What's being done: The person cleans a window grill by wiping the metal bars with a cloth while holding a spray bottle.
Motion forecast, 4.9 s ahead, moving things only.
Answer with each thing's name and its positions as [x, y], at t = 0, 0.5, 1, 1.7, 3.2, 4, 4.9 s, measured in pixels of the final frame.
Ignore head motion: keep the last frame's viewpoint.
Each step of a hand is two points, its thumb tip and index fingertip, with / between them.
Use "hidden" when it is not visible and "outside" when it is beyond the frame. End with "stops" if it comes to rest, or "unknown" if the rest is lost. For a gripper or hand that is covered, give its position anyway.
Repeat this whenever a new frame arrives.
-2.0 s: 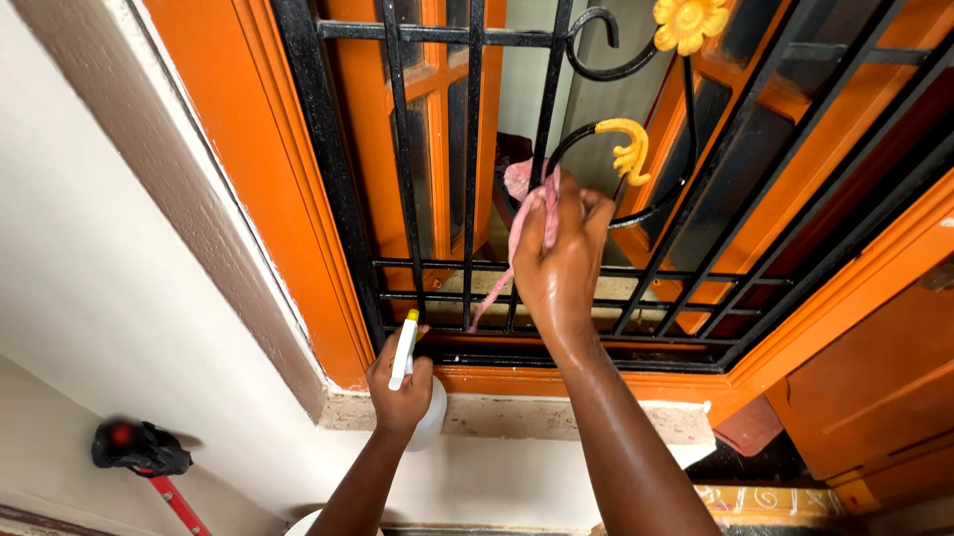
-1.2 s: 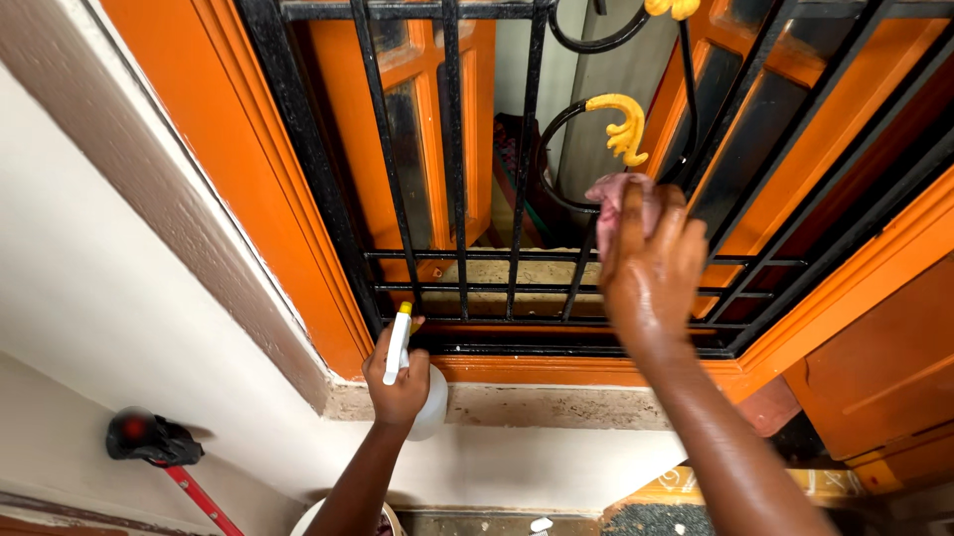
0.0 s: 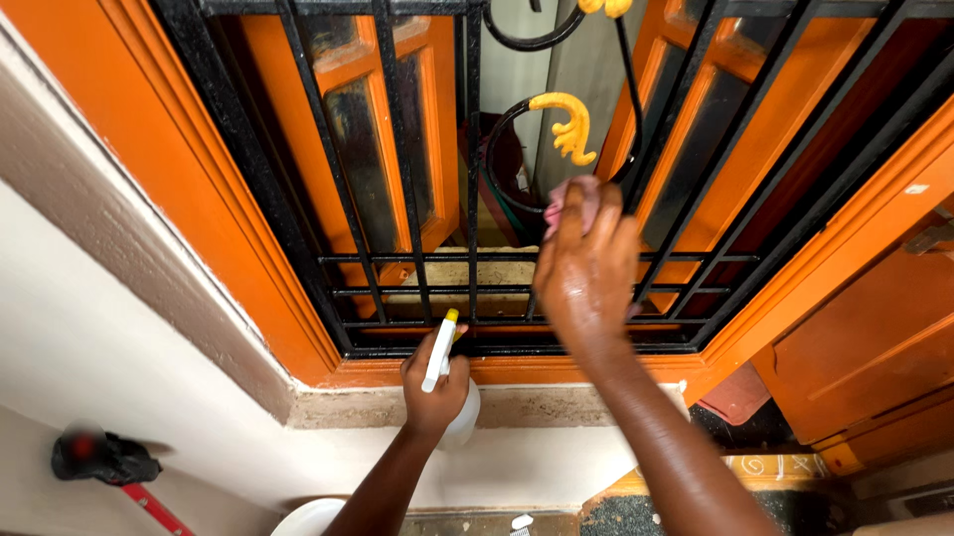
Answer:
pink cloth: [566, 205] [477, 210] [540, 219] [472, 209] [482, 162] [469, 261] [443, 256]
white spray bottle with yellow nozzle: [449, 384] [447, 387] [445, 387] [445, 385] [445, 384] [424, 387] [390, 390]
left hand: [456, 356]/[455, 323] [456, 359]/[457, 327] [452, 357]/[453, 326] [455, 356]/[453, 323] [455, 358]/[451, 324] [433, 352]/[432, 324] [398, 359]/[396, 329]
right hand: [567, 231]/[582, 181] [475, 224]/[500, 166] [590, 264]/[580, 199] [476, 225]/[496, 171] [462, 204]/[460, 145] [460, 313]/[451, 256] [443, 274]/[439, 238]

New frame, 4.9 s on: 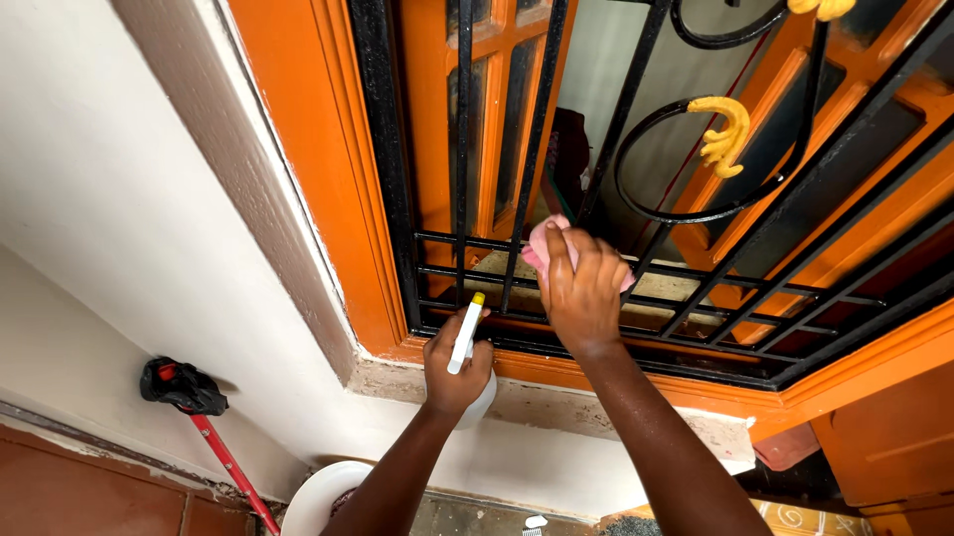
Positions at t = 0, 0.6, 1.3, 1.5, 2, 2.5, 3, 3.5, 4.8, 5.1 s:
pink cloth: [549, 246] [593, 117] [552, 232] [554, 235] [617, 69] [548, 244] [522, 174] [529, 147] [528, 144] [501, 242]
left hand: [479, 339]/[482, 310] [483, 339]/[483, 306] [478, 341]/[479, 306] [479, 341]/[478, 306] [480, 343]/[478, 305] [474, 341]/[472, 306] [472, 334]/[468, 299] [465, 337]/[462, 303] stops
right hand: [542, 264]/[551, 226] [568, 131]/[568, 97] [545, 239]/[545, 225] [546, 248]/[544, 229] [589, 94]/[588, 61] [532, 261]/[530, 242] [505, 186]/[498, 159] [506, 158]/[503, 137] [511, 154]/[504, 139] [485, 253]/[487, 239]

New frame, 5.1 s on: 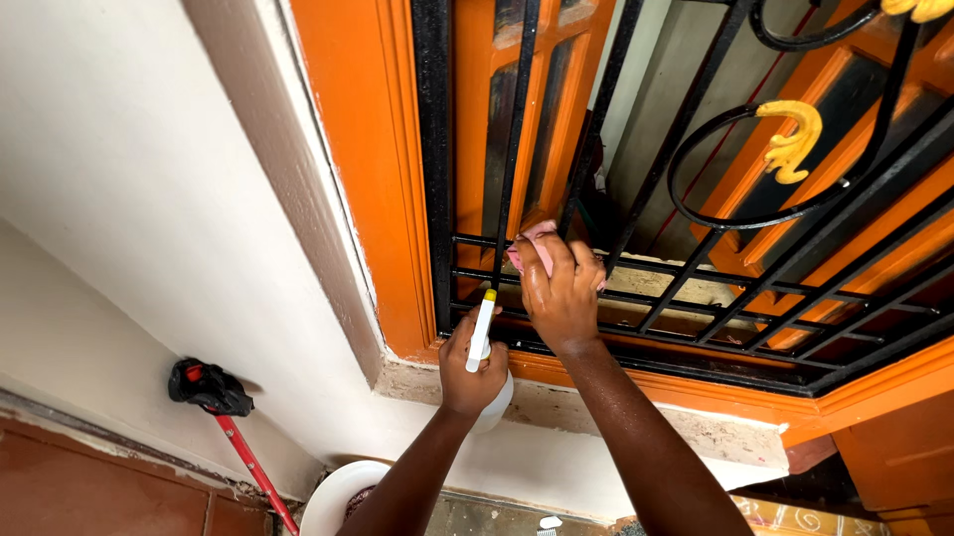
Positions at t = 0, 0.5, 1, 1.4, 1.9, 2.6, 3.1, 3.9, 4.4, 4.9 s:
pink cloth: [537, 247] [567, 151] [578, 109] [536, 245] [600, 27] [543, 248] [603, 31] [573, 253] [527, 262] [538, 267]
right hand: [520, 258]/[523, 244] [550, 174]/[558, 141] [560, 123]/[562, 99] [525, 257]/[522, 239] [566, 49]/[576, 11] [528, 261]/[523, 243] [575, 58]/[561, 20] [532, 274]/[522, 249] [541, 276]/[517, 261] unknown

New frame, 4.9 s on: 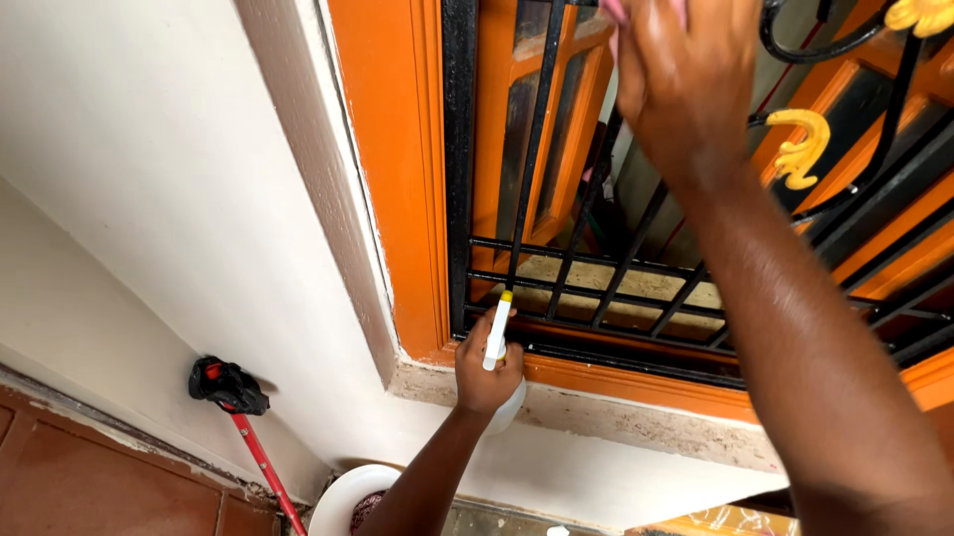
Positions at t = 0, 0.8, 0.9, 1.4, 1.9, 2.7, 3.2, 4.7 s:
pink cloth: [553, 274] [567, 281] [565, 296] [592, 114] [598, 114] [550, 240] [660, 21] [598, 86]

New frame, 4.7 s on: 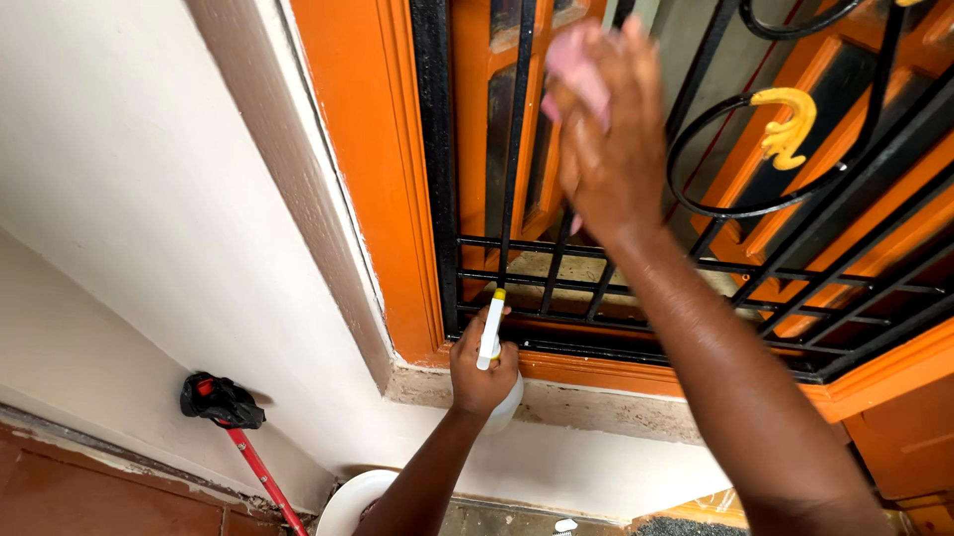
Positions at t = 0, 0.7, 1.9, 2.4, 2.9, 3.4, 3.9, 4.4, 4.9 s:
pink cloth: [578, 74] [540, 229] [553, 248] [590, 29] [556, 244] [548, 297] [534, 198] [493, 184] [527, 290]
white spray bottle with yellow nozzle: [493, 368] [494, 367] [490, 367] [490, 367] [489, 364] [484, 364] [476, 357] stops
left hand: [506, 342]/[503, 307] [507, 341]/[501, 305] [502, 343]/[496, 306] [504, 340]/[499, 306] [501, 341]/[495, 304] [496, 341]/[487, 303] [484, 331]/[477, 297] [482, 329]/[473, 295] [476, 332]/[462, 300]
right hand: [567, 101]/[553, 82] [544, 253]/[527, 233] [532, 274]/[520, 258] [574, 63]/[562, 26] [527, 266]/[527, 237] [538, 347]/[519, 326] [527, 218]/[526, 172] [488, 211]/[479, 161] [516, 326]/[489, 302]

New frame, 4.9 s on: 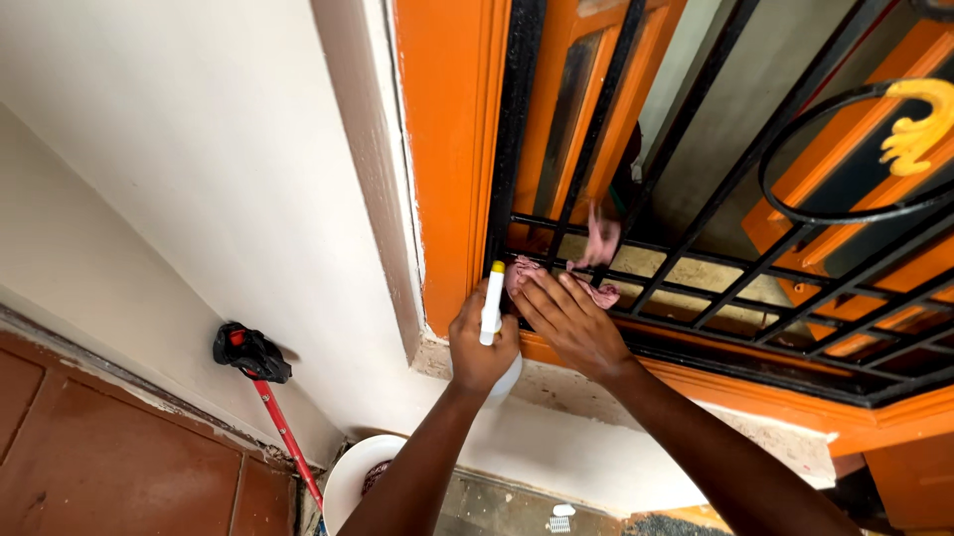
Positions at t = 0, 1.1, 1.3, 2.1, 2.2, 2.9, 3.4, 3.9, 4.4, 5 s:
pink cloth: [559, 278] [570, 140] [541, 235] [609, 21] [611, 18] [537, 226] [530, 279] [590, 54] [546, 142] [533, 282]
right hand: [543, 314]/[519, 286] [557, 175]/[557, 139] [532, 261]/[530, 230] [578, 60]/[588, 1] [591, 49]/outside [534, 246]/[528, 222] [534, 305]/[515, 282] [582, 92]/[594, 74] [545, 161]/[537, 139] [531, 311]/[515, 285]

